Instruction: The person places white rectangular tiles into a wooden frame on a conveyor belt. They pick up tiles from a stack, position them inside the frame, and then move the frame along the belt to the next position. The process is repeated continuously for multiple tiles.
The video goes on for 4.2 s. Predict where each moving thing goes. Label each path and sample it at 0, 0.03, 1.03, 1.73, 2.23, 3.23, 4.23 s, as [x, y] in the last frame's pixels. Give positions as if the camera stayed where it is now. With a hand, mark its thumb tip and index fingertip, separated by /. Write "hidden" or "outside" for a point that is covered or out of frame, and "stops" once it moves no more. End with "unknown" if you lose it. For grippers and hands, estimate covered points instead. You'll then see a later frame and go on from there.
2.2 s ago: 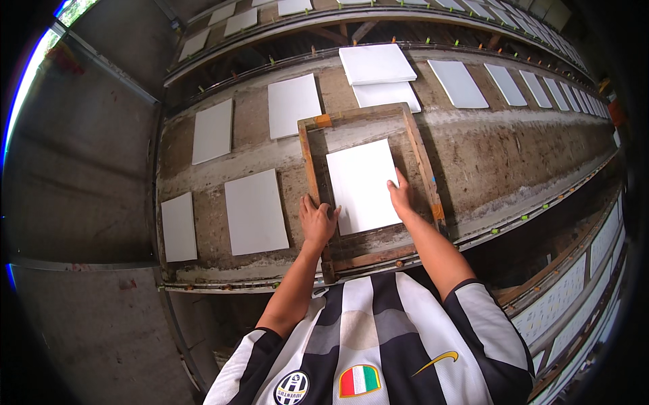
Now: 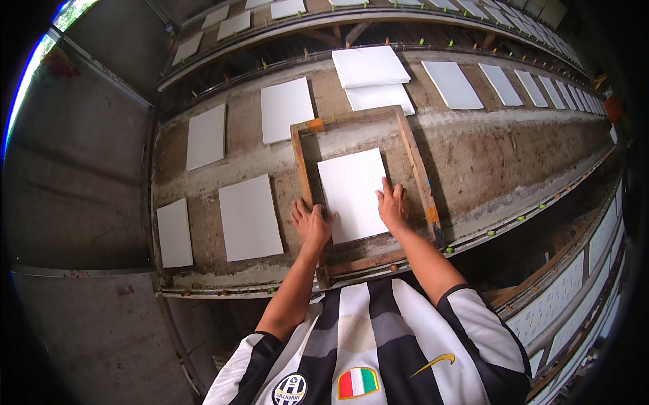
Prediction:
left hand: [333, 216]/[320, 208] [333, 215]/[319, 204] [363, 202]/[350, 184] [361, 203]/[350, 185] [362, 205]/[350, 187] [355, 201]/[347, 183] [315, 223]/[299, 216]
right hand: [377, 195]/[385, 179] [378, 195]/[384, 179] [358, 178]/[368, 156] [356, 185]/[364, 191] [349, 156]/[357, 162] [370, 207]/[375, 202] [425, 203]/[433, 186]

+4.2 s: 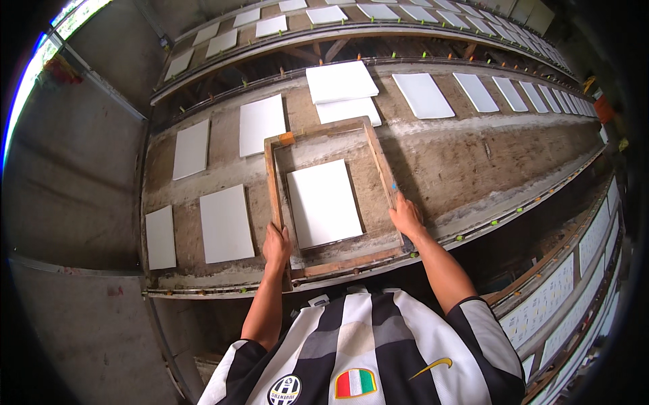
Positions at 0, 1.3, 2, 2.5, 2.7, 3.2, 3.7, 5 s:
wooden frame: [335, 196] [413, 167] [418, 174] [420, 177] stops
white rectangular tile: [341, 81] [341, 81] [341, 81] [341, 81] [341, 81] [341, 81] [341, 81] [375, 81]
left hand: [286, 230]/[271, 223] [375, 197]/[359, 195] [379, 204]/[361, 201] [381, 206]/[363, 203] [380, 206]/[362, 203] [380, 205]/[364, 201] [381, 164]/[363, 155] [361, 121]/[345, 117]
right hand: [392, 210]/[400, 194] [455, 181]/[460, 167] [461, 188]/[465, 174] [463, 189]/[467, 175] [463, 189]/[467, 175] [461, 190]/[465, 176] [420, 148]/[425, 137] [412, 75]/[413, 77]

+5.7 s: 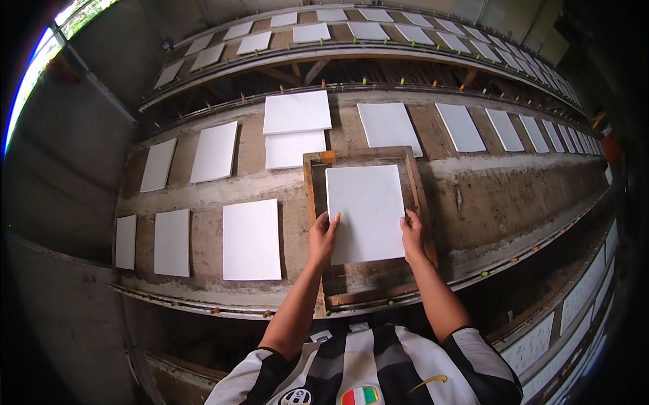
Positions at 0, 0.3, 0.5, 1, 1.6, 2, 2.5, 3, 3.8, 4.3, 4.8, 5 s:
white rectangular tile: [366, 214] [367, 217] [361, 223] [362, 229] stops
left hand: [337, 217]/[334, 213] [329, 239]/[316, 227] [322, 245]/[299, 232] [334, 250]/[321, 232] [334, 251]/[320, 244] [334, 252]/[322, 246] [334, 252]/[323, 246] [334, 252]/[322, 246] [335, 253]/[321, 245] [335, 253]/[323, 244] [342, 250]/[335, 237] [360, 231]/[348, 214]
right hand: [400, 218]/[404, 210] [399, 218]/[401, 211] [393, 220]/[395, 213] [391, 224]/[393, 218] [386, 227]/[392, 220] [386, 228]/[391, 220] [386, 228]/[392, 220] [385, 229]/[391, 221] [385, 229]/[392, 220] [386, 229]/[393, 218] [372, 232]/[373, 217] [370, 235]/[374, 218]

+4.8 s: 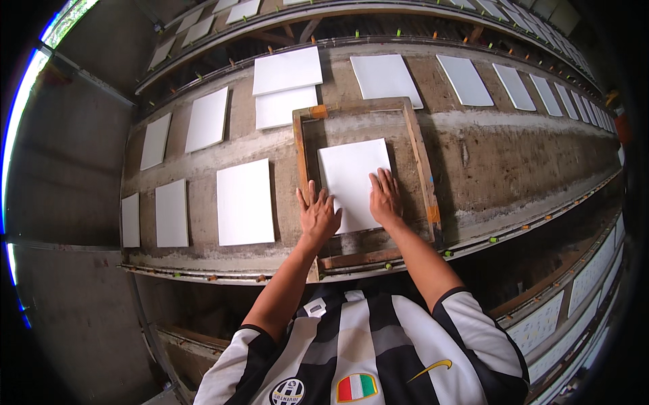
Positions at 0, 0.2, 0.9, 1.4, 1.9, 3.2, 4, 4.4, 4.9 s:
wooden frame: [366, 180] [366, 180] [366, 180] [366, 180] [365, 182] [425, 151] [454, 166] stops
left hand: [339, 209]/[332, 195] [358, 189]/[345, 170] [365, 183]/[356, 161] [365, 185]/[355, 162] [352, 184]/[338, 162] [375, 171]/[363, 173] [416, 185]/[405, 191] [420, 185]/[410, 195] [418, 187]/[404, 187]
right hand: [372, 190]/[373, 174] [370, 193]/[373, 174] [360, 148]/[365, 133] [359, 148]/[364, 152] [414, 182]/[425, 171] [475, 165]/[482, 157] [493, 179]/[499, 169] stops

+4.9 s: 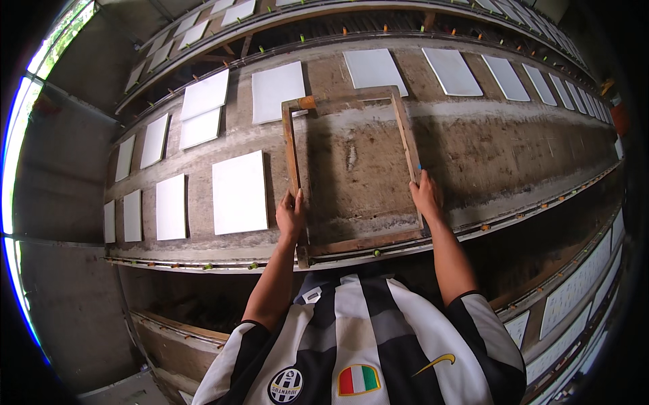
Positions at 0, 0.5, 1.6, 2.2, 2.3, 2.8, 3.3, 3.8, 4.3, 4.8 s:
white rectangular tile: [205, 94] [205, 94] [205, 94] [205, 94] [205, 94] [205, 94] [205, 94] [205, 97] [198, 109] [282, 97]
left hand: [301, 193]/[294, 194] [302, 195]/[291, 190] [309, 200]/[295, 191] [307, 200]/[294, 192] [308, 201]/[294, 193] [250, 168]/[237, 162] [219, 134]/[211, 132] [209, 137]/[209, 138] [204, 135]/[211, 130] [269, 128]/[280, 125]
right hand: [411, 183]/[424, 171] [412, 183]/[424, 172] [422, 194]/[433, 184] [419, 194]/[430, 184] [416, 192]/[430, 181] [282, 161]/[286, 145] [234, 113]/[246, 101] [238, 103]/[246, 97] [252, 132]/[253, 126] [350, 111]/[363, 95]

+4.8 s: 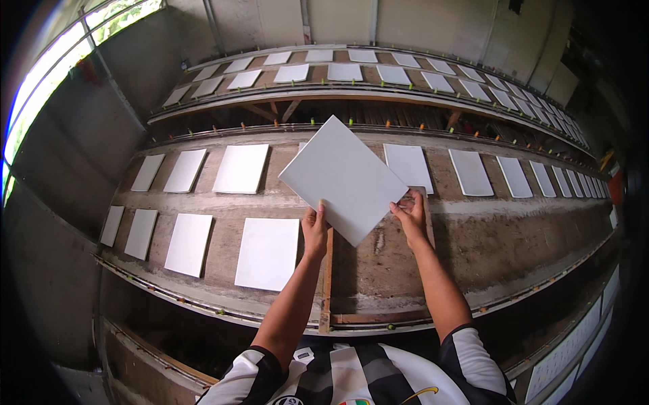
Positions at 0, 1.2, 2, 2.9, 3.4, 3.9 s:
white rectangular tile: [343, 180] [384, 241] [370, 254] stops
left hand: [321, 204]/[329, 202] [351, 255]/[345, 246] [337, 263]/[327, 249] [344, 270]/[333, 264] stops
right hand: [392, 203]/[403, 191] [401, 236]/[415, 226] [387, 248]/[401, 234] [386, 250]/[400, 237] [384, 253]/[401, 242] [378, 258]/[383, 240]

